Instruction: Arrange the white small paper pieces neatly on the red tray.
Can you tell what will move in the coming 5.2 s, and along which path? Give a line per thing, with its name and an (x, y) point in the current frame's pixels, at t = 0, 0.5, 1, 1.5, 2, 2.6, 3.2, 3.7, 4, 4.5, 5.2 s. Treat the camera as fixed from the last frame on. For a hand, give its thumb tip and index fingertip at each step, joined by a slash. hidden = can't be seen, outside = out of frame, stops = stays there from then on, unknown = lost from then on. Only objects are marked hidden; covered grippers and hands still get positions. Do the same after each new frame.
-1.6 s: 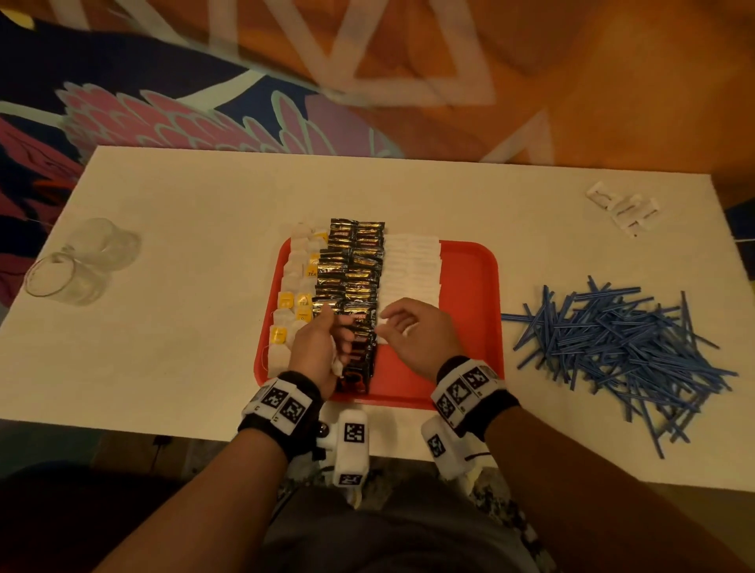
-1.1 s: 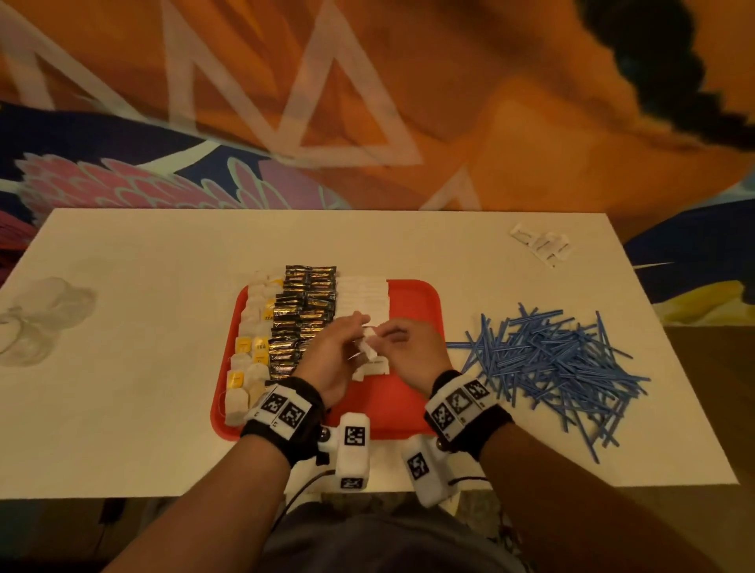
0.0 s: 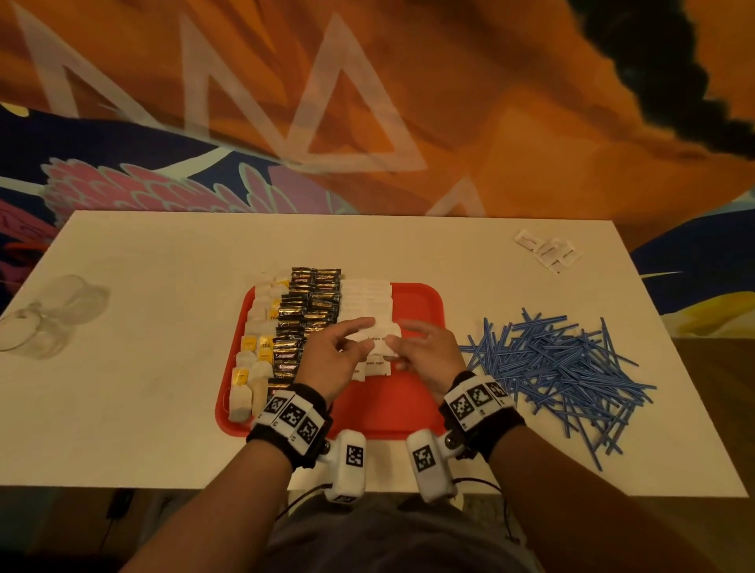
white paper packet: (380, 339) (379, 371) (374, 372) (370, 372) hidden hidden hidden hidden hidden hidden (374, 372)
bunch of white paper packets: (549, 250) (549, 250) (549, 250) (549, 250) (549, 250) (564, 252) (549, 270) (514, 314) (462, 334) (345, 371) (301, 389)
left hand: (370, 342)/(373, 320) (320, 364)/(326, 345) (288, 371)/(296, 350) (288, 362)/(297, 346) (418, 325)/(422, 317) (559, 276)/(562, 246) (543, 277)/(546, 271) (512, 310)/(518, 291) (466, 330)/(465, 313) (355, 336)/(367, 346) (315, 371)/(327, 359)
right hand: (385, 340)/(394, 324) (382, 368)/(387, 366) (379, 366)/(390, 364) (370, 371)/(359, 362) (455, 371)/(453, 356) (567, 372)/(562, 358) (570, 373)/(567, 359) (545, 315)/(552, 306) (467, 325)/(476, 318) (349, 354)/(340, 352) (344, 336)/(342, 343)

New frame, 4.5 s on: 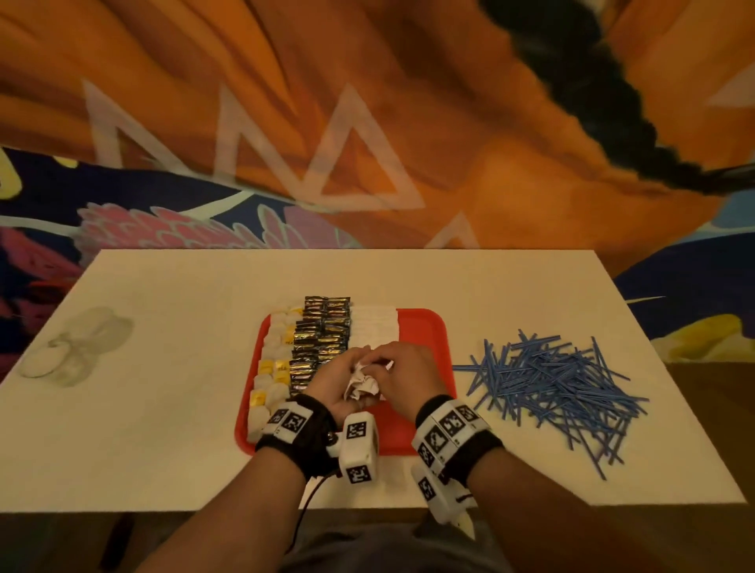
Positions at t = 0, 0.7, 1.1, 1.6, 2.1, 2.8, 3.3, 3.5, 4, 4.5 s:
bunch of white paper packets: (362, 383) (320, 402) (330, 366) (341, 422) (332, 423) (279, 434) (273, 437) (278, 431) (336, 407) (353, 387)
white paper packet: hidden (349, 371) (365, 367) (373, 390) (359, 394) stops
left hand: (371, 351)/(381, 360) (336, 383)/(346, 372) (363, 357)/(359, 362) (353, 380)/(354, 382) (348, 376)/(348, 382) (293, 390)/(296, 397) (288, 393)/(290, 400) (288, 380)/(297, 399) (336, 344)/(363, 383) (343, 324)/(377, 361)
right hand: (367, 365)/(359, 363) (363, 348)/(361, 354) (367, 346)/(373, 348) (383, 368)/(384, 368) (360, 394)/(369, 396) (365, 395)/(375, 396) (363, 399)/(356, 388) (362, 398)/(358, 384) (341, 387)/(345, 374) (382, 346)/(380, 352)

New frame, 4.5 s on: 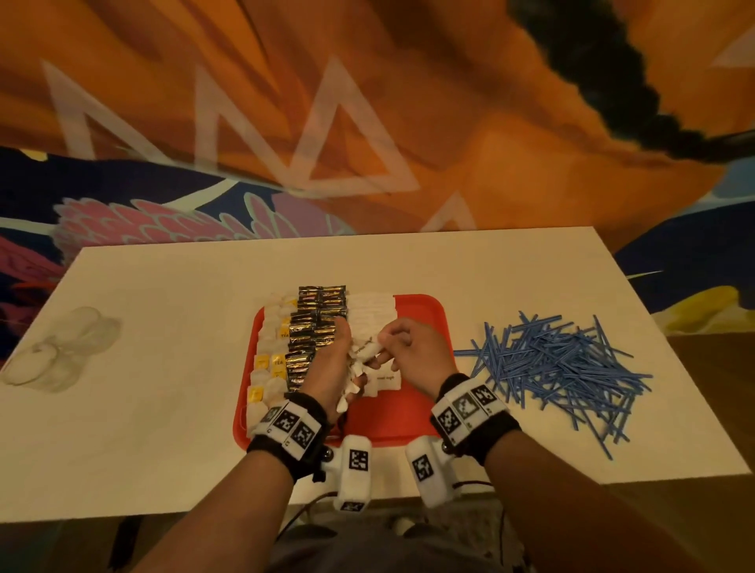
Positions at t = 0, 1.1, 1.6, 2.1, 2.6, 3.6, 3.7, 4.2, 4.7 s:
bunch of white paper packets: (353, 379) (334, 400) (312, 422) (304, 434) (301, 434) (363, 411) (365, 409) (361, 401) (359, 400)
white paper packet: (372, 348) (366, 362) (400, 378) (383, 386) (377, 387) hidden hidden (392, 389) (392, 389)
left hand: (340, 314)/(377, 351) (357, 339)/(355, 355) (325, 355)/(329, 371) (311, 371)/(318, 386) (305, 373)/(312, 389) (348, 341)/(371, 365) (353, 341)/(375, 369) (378, 352)/(376, 361) (378, 354)/(377, 352)
right hand: (381, 335)/(379, 341) (373, 359)/(382, 354) (409, 376)/(413, 373) (389, 384)/(396, 385) (380, 386)/(372, 381) (362, 386)/(361, 381) (365, 384)/(368, 381) (379, 357)/(380, 345) (400, 343)/(398, 342)

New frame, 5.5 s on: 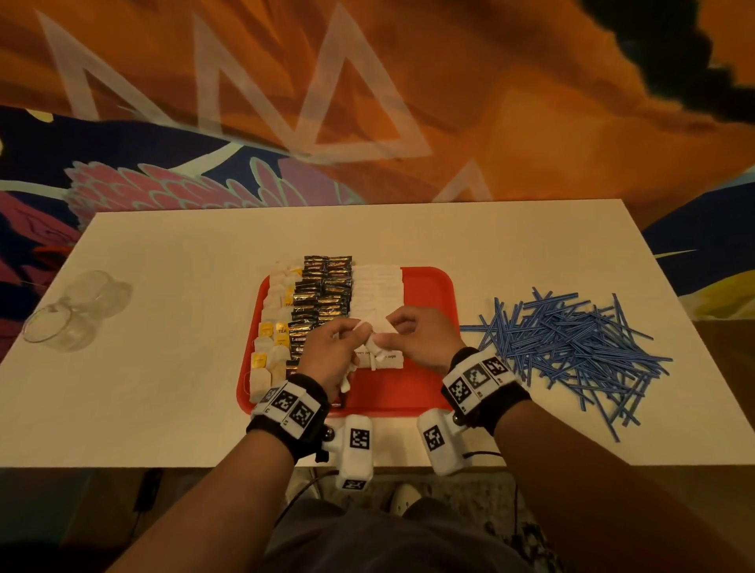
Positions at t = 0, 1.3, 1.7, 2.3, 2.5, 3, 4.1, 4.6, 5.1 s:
bunch of white paper packets: (347, 379) hidden hidden (291, 383) (313, 371) (357, 379) (366, 383) (342, 393) (321, 417)
white paper packet: (377, 337) (362, 365) stops
white paper packet: hidden hidden hidden hidden hidden (380, 338) (391, 330) (382, 350) (388, 371)
left hand: (366, 325)/(367, 328) (292, 343)/(299, 353) (288, 345)/(295, 354) (280, 325)/(306, 348) (294, 311)/(328, 340) (344, 313)/(379, 344) (384, 322)/(383, 331) (365, 339)/(361, 333) (336, 370)/(334, 365)
right hand: (372, 334)/(382, 324) (370, 361)/(379, 360) (368, 360)/(374, 354) (356, 358)/(358, 351) (335, 360)/(335, 350) (389, 334)/(389, 336) (404, 315)/(397, 318) (389, 324)/(388, 334) (397, 371)/(404, 368)

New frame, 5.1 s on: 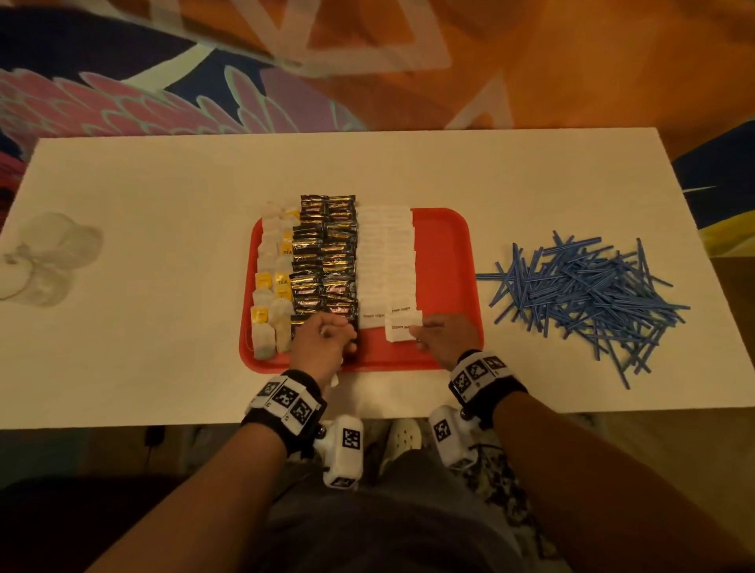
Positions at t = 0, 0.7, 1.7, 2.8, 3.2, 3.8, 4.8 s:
bunch of white paper packets: (335, 377) hidden (339, 327) hidden hidden hidden hidden
white paper packet: hidden hidden hidden (335, 288) (357, 292) (378, 329) (373, 326)
left hand: (348, 327)/(346, 323) (311, 318)/(314, 318) (321, 265)/(352, 288) (332, 275)/(337, 275) (349, 283)/(351, 283) (337, 312)/(340, 315) (291, 334)/(298, 336)
right hand: (412, 326)/(418, 321) (404, 315)/(408, 304) (341, 325)/(328, 311) (341, 289)/(351, 286) (360, 288)/(372, 278) (383, 322)/(392, 319) (379, 326)/(374, 317)

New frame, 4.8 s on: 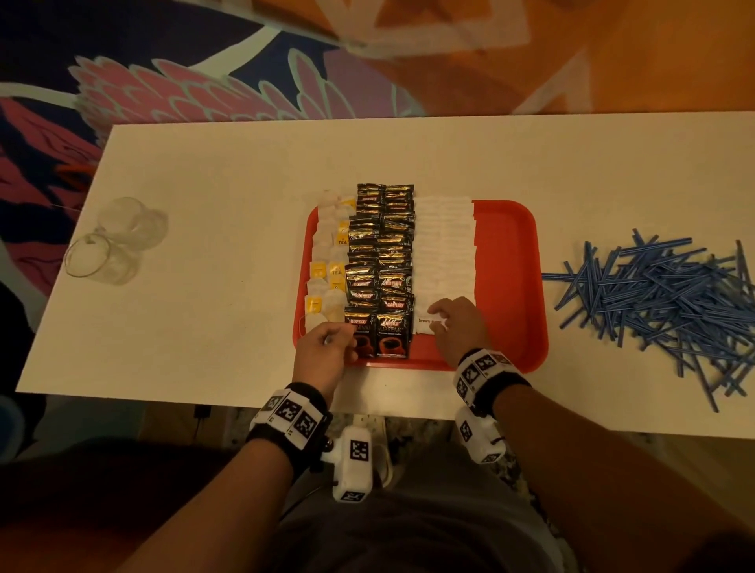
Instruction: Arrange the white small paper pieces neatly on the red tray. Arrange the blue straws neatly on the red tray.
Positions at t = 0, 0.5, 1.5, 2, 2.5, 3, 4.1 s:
white paper packet: hidden (386, 339) (477, 297) (472, 295) (468, 322) (463, 324) (480, 328)
left hand: (347, 327)/(353, 329) (366, 285)/(393, 297) (449, 262)/(437, 262) (444, 297)/(451, 269) (398, 325)/(401, 301) (375, 329)/(377, 306) (492, 316)/(491, 303)
right hand: (435, 323)/(429, 314) (420, 314)/(419, 311) (472, 291)/(474, 283) (459, 298)/(469, 279) (469, 322)/(475, 319) (465, 325)/(479, 317) (538, 350)/(540, 342)

